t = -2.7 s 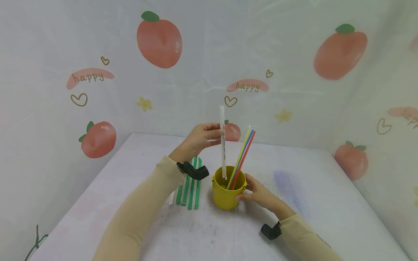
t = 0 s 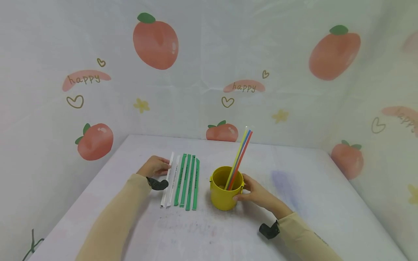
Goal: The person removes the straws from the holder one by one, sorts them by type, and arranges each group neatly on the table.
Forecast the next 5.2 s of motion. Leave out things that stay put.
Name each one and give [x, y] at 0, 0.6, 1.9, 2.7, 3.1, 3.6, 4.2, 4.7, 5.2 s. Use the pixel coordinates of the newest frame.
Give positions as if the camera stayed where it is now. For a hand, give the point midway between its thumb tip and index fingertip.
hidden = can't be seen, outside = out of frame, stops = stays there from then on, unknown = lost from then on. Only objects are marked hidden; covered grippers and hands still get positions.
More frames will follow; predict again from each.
white paper-wrapped straw: [167, 178] [168, 180] [167, 180] [170, 165] stops
left hand: [167, 166] [168, 168] [166, 168] [168, 165] [179, 154] [201, 148] [226, 153] [234, 159] [236, 162]

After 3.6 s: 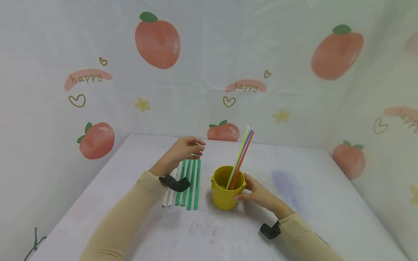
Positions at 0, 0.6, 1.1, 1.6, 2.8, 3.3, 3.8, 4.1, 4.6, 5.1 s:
yellow straw: [238, 158] [238, 158] [238, 158] [238, 158] [234, 156] [225, 149] [214, 134] [198, 121] [181, 133] [171, 150]
left hand: [202, 147] [228, 153] [235, 158] [237, 162] [233, 158] [225, 146] [211, 126] [196, 117] [177, 123] [169, 139]

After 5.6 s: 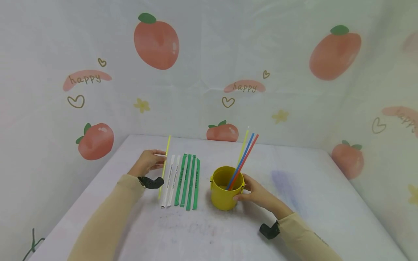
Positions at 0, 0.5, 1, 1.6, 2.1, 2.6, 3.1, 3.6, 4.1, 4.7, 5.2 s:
yellow straw: [165, 166] [162, 175] [162, 179] [162, 178] [162, 179] [162, 179] [162, 178] [162, 178] [161, 183] stops
left hand: [163, 157] [160, 167] [161, 169] [162, 170] [161, 170] [161, 170] [161, 169] [161, 169] [160, 166] [182, 149] [209, 147]

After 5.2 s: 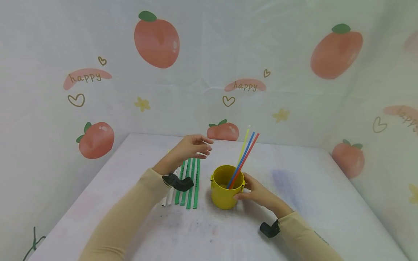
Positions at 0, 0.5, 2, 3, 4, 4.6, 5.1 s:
yellow straw: [240, 157] [240, 157] [240, 156] [212, 126] [171, 145] [162, 164] [158, 175]
left hand: [209, 146] [229, 148] [240, 155] [207, 112] [168, 133] [160, 152] [157, 163]

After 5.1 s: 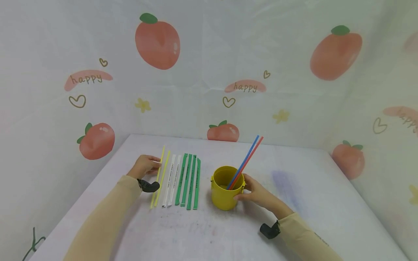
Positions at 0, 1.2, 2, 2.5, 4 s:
yellow straw: [158, 176] [157, 180] [158, 180] [158, 180] [163, 163]
left hand: [158, 164] [158, 168] [158, 168] [158, 168] [217, 146]

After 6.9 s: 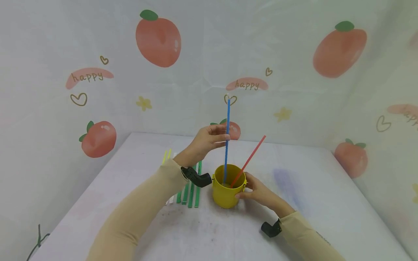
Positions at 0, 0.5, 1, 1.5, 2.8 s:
blue straw: [227, 142] [199, 115] [174, 130] [159, 152] [153, 177]
left hand: [228, 133] [197, 104] [171, 116] [157, 137] [154, 167]

